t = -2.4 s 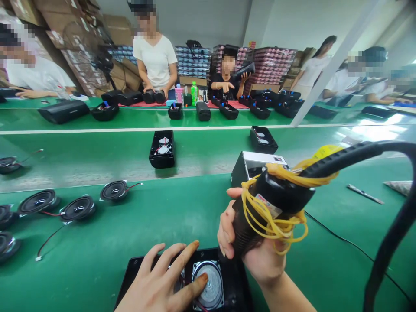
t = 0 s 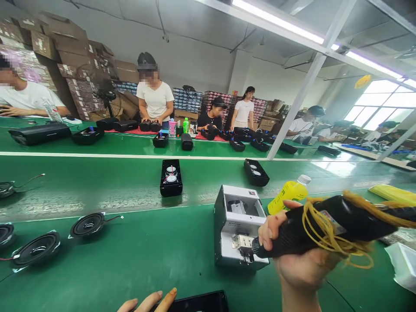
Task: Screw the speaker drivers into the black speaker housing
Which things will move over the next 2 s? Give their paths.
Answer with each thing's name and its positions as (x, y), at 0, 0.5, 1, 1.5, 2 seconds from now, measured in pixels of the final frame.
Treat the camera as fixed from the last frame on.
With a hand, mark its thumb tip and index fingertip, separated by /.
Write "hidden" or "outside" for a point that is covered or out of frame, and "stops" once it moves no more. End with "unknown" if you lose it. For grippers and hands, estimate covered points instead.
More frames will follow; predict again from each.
black electric screwdriver wrapped with yellow cord: (322, 227) (318, 233) (281, 253) (209, 252) (203, 251)
right hand: (351, 252)/(289, 208) (352, 263)/(283, 211) (289, 241)/(267, 219) (226, 267)/(186, 237) (219, 279)/(182, 239)

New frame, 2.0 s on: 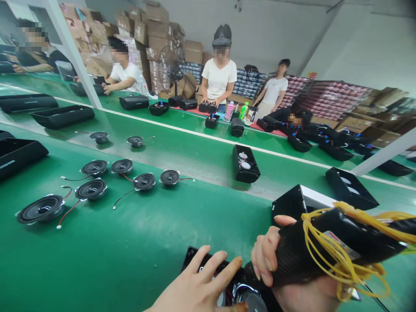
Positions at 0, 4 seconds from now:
left hand: (233, 297)/(239, 264) (213, 308)/(214, 275)

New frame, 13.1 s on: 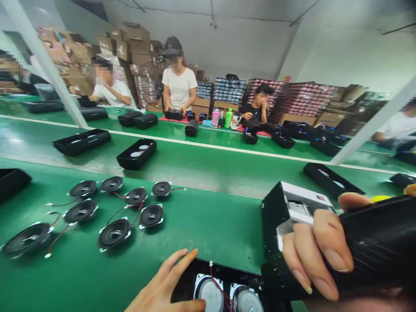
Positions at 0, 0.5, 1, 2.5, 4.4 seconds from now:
black electric screwdriver wrapped with yellow cord: (370, 247) (221, 215) (215, 216) (209, 227) outside
right hand: outside/(348, 200) (241, 217)/(201, 202) (228, 220)/(198, 204) (218, 233)/(188, 217) outside/(409, 218)

